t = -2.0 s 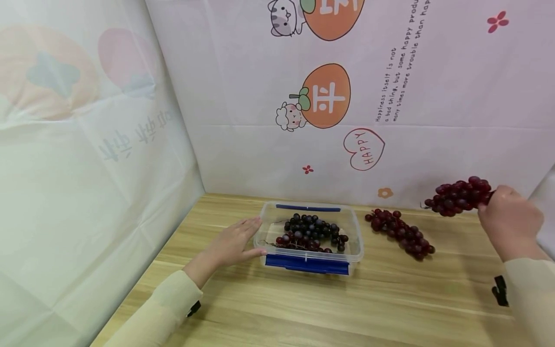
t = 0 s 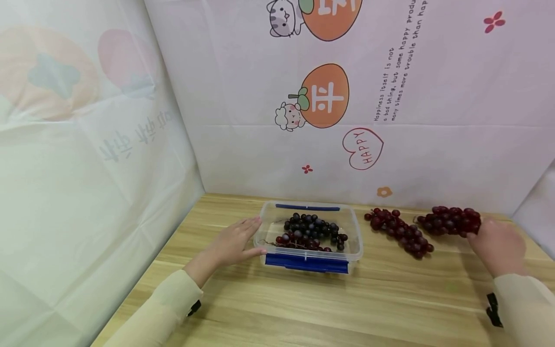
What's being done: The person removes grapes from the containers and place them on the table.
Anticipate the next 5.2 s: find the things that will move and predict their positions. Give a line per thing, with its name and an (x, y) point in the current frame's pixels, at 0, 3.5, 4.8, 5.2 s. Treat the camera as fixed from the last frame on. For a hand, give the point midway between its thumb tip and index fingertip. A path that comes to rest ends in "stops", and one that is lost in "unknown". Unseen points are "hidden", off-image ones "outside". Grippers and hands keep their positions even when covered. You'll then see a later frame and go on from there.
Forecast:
large bunch of red grapes: (457, 222) hidden (465, 235) (465, 235)

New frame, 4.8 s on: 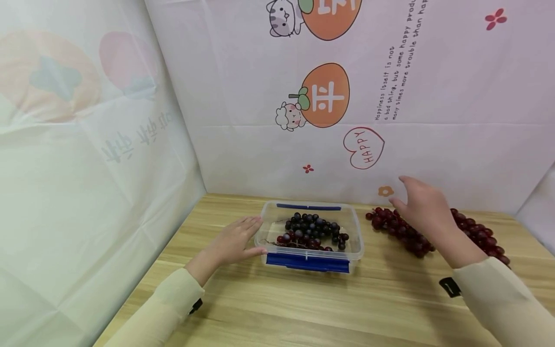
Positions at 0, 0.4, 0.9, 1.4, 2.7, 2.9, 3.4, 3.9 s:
right hand: (401, 189) (379, 189) (359, 193) (341, 203) (322, 222) (321, 222) stops

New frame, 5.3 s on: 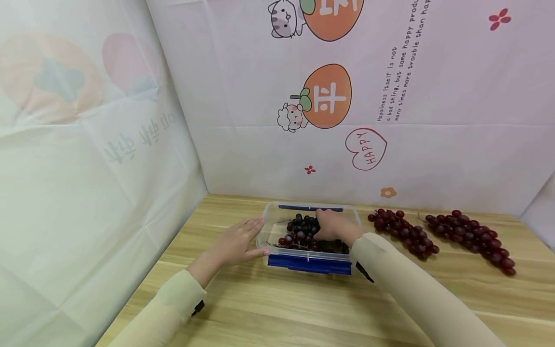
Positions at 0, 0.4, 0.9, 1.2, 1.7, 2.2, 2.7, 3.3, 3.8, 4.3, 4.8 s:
bunch of black grapes: (306, 227) (306, 226) (307, 227) (307, 227) (308, 225) (306, 221) (304, 216) (305, 212) (307, 211) (310, 207) (316, 201)
right hand: (320, 226) (320, 225) (320, 225) (321, 225) (321, 225) (320, 222) (319, 212) (321, 204) (323, 202) (328, 198) (333, 193)

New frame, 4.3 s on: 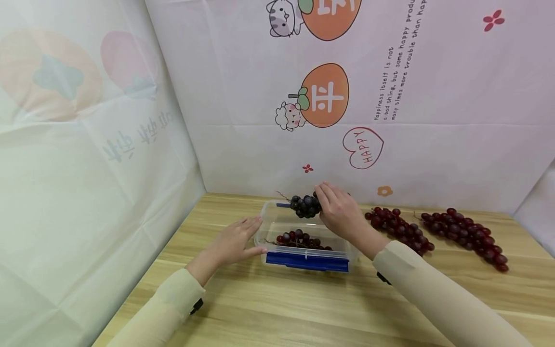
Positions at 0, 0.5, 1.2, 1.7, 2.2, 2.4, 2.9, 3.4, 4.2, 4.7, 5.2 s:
bunch of black grapes: (308, 205) (314, 199) (330, 190) (349, 186) (373, 187) (383, 189) (403, 196) (414, 205) (417, 217) (416, 225) (416, 234)
right hand: (325, 197) (331, 191) (349, 183) (368, 182) (393, 184) (404, 187) (424, 195) (436, 204) (436, 217) (433, 226) (430, 235)

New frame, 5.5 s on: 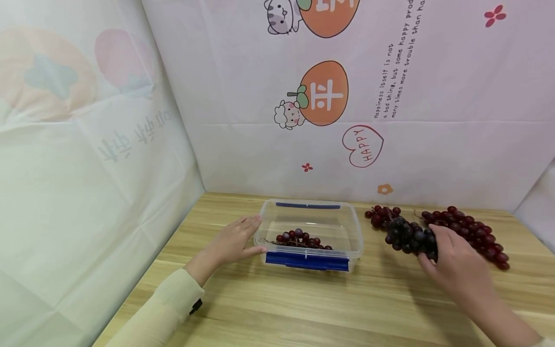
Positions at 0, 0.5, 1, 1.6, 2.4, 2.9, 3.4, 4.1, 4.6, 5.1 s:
bunch of black grapes: (414, 238) (413, 247) (408, 255) (403, 262) (403, 263) (404, 264) (406, 265) stops
right hand: (429, 239) (423, 246) (421, 257) (415, 261) (414, 266) (414, 265) (413, 263) (410, 256) (405, 239) (393, 225)

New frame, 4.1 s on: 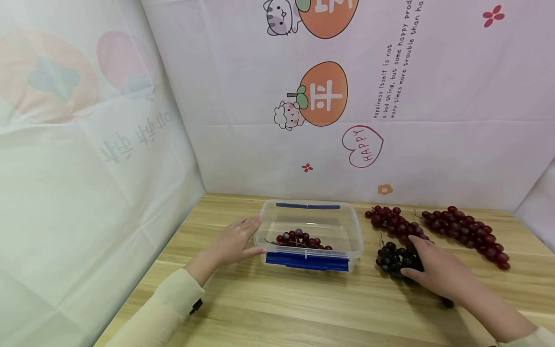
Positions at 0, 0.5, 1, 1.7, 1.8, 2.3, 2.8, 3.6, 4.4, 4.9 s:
right hand: (410, 255) (405, 239) (393, 225) (362, 214) (357, 213) (336, 215) (321, 221) (308, 239) (313, 245) (309, 246)

